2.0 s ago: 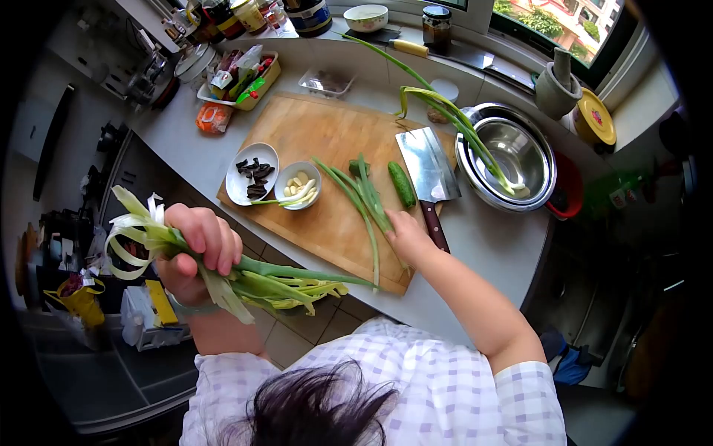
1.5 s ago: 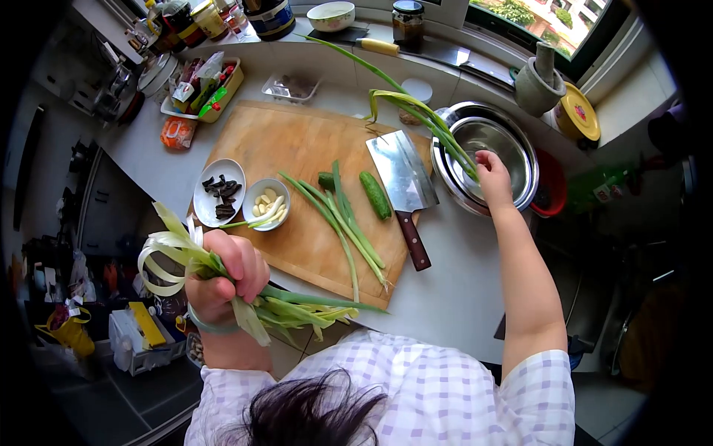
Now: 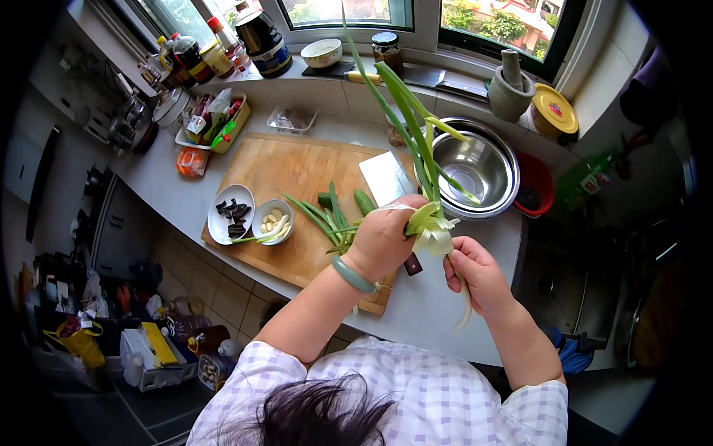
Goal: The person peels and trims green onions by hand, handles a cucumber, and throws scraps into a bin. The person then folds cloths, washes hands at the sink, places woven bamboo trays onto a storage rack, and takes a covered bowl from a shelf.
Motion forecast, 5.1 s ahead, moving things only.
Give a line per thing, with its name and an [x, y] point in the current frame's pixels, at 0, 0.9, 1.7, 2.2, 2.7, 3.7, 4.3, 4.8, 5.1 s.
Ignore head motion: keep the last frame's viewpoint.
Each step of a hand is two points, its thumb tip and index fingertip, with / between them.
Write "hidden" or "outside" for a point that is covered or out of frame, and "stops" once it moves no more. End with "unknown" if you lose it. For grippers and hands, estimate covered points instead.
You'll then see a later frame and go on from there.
bunch of green onion peelings: [407, 226] [395, 278] [381, 278] [413, 265] [416, 273] [362, 259] [216, 273] [229, 269] [327, 285]
whole green onion: [432, 195] [581, 234] [535, 237] [481, 266] [477, 277] [477, 310] [460, 223] [379, 203] [380, 199]
left hand: [423, 226]/[426, 209] [416, 289]/[426, 278] [403, 284]/[398, 273] [427, 271]/[433, 251] [435, 276]/[446, 262] [371, 257]/[367, 246] [182, 243]/[193, 252] [219, 249]/[216, 248] [342, 291]/[349, 276]
right hand: [454, 251]/[444, 250] [596, 220]/[588, 223] [531, 269]/[521, 270] [487, 286]/[490, 282] [481, 294]/[485, 290] [486, 325]/[492, 320] [460, 252]/[449, 248] [383, 190]/[373, 188] [389, 169]/[372, 163]

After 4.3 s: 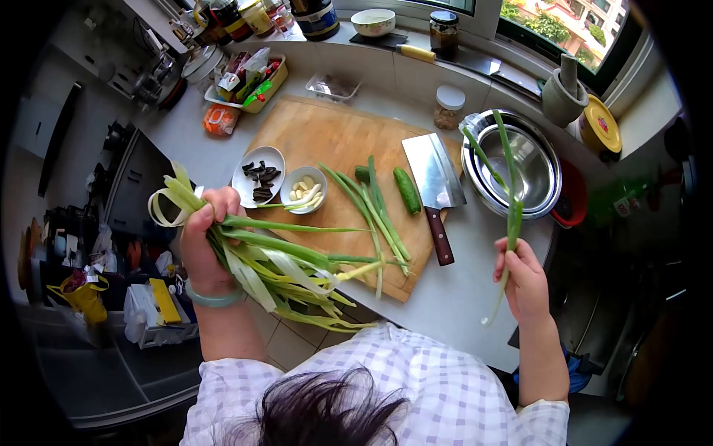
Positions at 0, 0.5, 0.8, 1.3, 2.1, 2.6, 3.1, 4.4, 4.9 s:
bunch of green onion peelings: [245, 245] [262, 243] [365, 269] [292, 261] [311, 245] [293, 251] [382, 204] [294, 234] [257, 300]
whole green onion: [514, 223] [434, 188] [448, 187] [435, 198] [393, 203] stops
short green onion leaf piece: [485, 159] [485, 159] [485, 159] [485, 159] [518, 135] [400, 194] hidden hidden hidden
left hand: [208, 207]/[218, 219] [253, 219]/[248, 217] [382, 278]/[391, 261] [307, 245]/[300, 244] [312, 236]/[300, 234] [292, 241]/[292, 238] [383, 150]/[376, 157] [321, 238]/[305, 201] [254, 291]/[248, 292]
right hand: [506, 253]/[495, 247] [434, 173]/[422, 169] [451, 152]/[433, 143] [442, 176]/[430, 170] [514, 149]/[508, 145] [397, 224]/[404, 204] [387, 258]/[377, 235] [305, 272]/[290, 209] [437, 235]/[429, 208]

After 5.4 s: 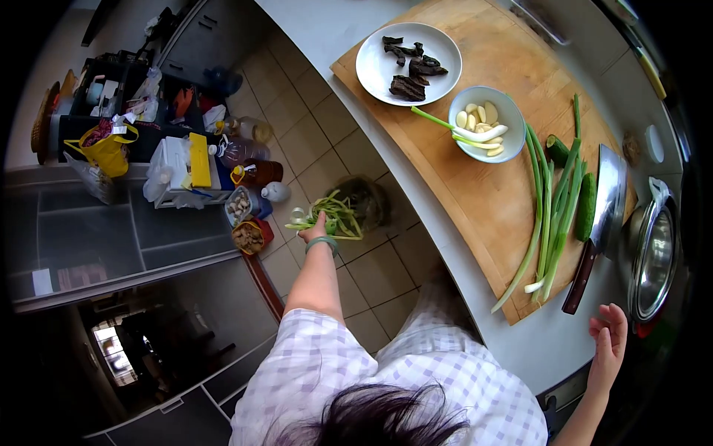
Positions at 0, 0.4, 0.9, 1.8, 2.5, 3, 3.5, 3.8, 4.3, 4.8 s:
bunch of trimmed green onions: [554, 210] [554, 210] [554, 210] [666, 246] [659, 230] stops
cucumber: [585, 206] [585, 206] [585, 206] [585, 206] [585, 206] [575, 217] [537, 246] [467, 266] [338, 221] hidden
cucumber end piece: [557, 149] [557, 149] [557, 149] [557, 149] [553, 189] [546, 223] hidden hidden hidden hidden
left hand: [323, 215]/[304, 225] [335, 229]/[322, 236] [487, 252]/[487, 220] [563, 264]/[573, 233] [566, 153]/[565, 145] [563, 208]/[565, 206] [552, 253]/[550, 240] [465, 262]/[475, 257] [329, 221]/[326, 231] [386, 212]/[389, 209]
right hand: [604, 327]/[611, 304] [595, 322]/[600, 300] [567, 304]/[574, 279] [655, 300]/[671, 271] [621, 277]/[633, 257] [591, 244]/[587, 220] [542, 283]/[550, 251] [548, 296]/[549, 273] [566, 307]/[560, 295] [569, 324]/[566, 312]

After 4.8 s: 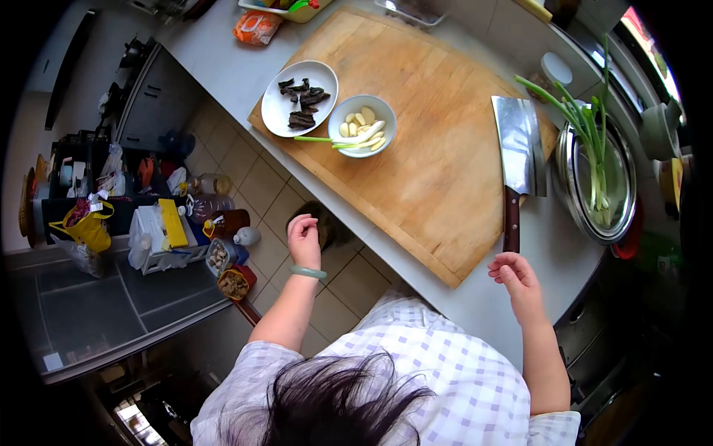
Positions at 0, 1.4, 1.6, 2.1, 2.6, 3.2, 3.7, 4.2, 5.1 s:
larger blue and grey cloth: hidden [543, 374] [543, 374] [559, 386] [528, 337] [525, 335] [530, 329] [552, 370] [534, 322]
left hand: [313, 222]/[314, 219] [543, 339]/[558, 332] [549, 397]/[553, 390] [567, 390]/[571, 386] [490, 324]/[487, 314] [485, 316]/[497, 306] [506, 302]/[507, 279] [522, 349]/[540, 343] [524, 314]/[541, 305]
right hand: [502, 268]/[496, 259] [563, 388]/[563, 384] [567, 399]/[569, 396] [558, 396]/[558, 387] [539, 367]/[544, 358] [575, 327]/[572, 319] [572, 354]/[561, 349] [589, 385]/[596, 373] [553, 337]/[558, 331]

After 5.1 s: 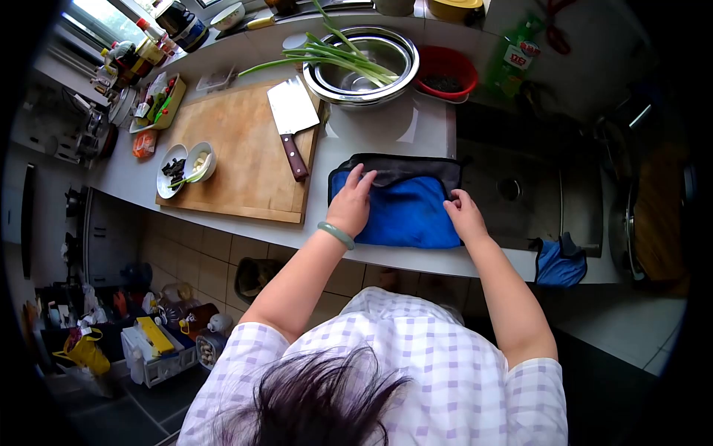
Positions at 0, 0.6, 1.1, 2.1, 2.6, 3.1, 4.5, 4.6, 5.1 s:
larger blue and grey cloth: [399, 204] [403, 195] [374, 180] [422, 139] [360, 187] stops
smaller blue and grey cloth: [559, 262] [559, 262] [559, 262] [559, 262] [533, 258] [507, 222] [457, 226] [459, 224] [463, 234]
left hand: [366, 199]/[373, 181] [401, 200]/[403, 171] [353, 184]/[346, 160] [439, 157]/[435, 132] [414, 215]/[414, 178] [486, 183]/[488, 192] [404, 189]/[408, 189] [407, 188]/[414, 191] [422, 203]/[427, 206]
right hand: [446, 205]/[452, 198] [454, 196]/[465, 190] [362, 222]/[364, 199] [554, 278]/[558, 269] [547, 256]/[545, 245] [555, 213]/[545, 206] [517, 198]/[511, 197] [518, 197]/[512, 197] [508, 217]/[510, 213]

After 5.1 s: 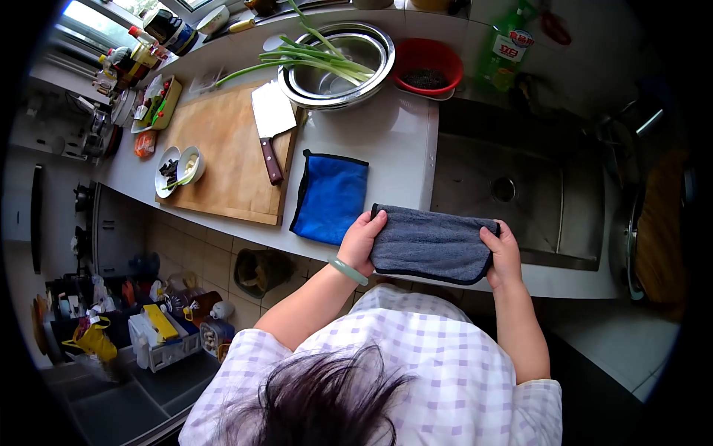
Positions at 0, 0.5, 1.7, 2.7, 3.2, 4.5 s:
smaller blue and grey cloth: [431, 245] [400, 223] [396, 226] [342, 176] stops
left hand: [385, 212]/[392, 214] [345, 192]/[350, 193] [359, 206]/[360, 194] [310, 222]/[291, 195] [348, 231]/[339, 202] [592, 155]/[595, 165]
right hand: [481, 230]/[485, 225] [458, 209]/[460, 202] [436, 216]/[449, 193] [339, 146]/[331, 118] [352, 190]/[346, 170] [595, 152]/[582, 150]

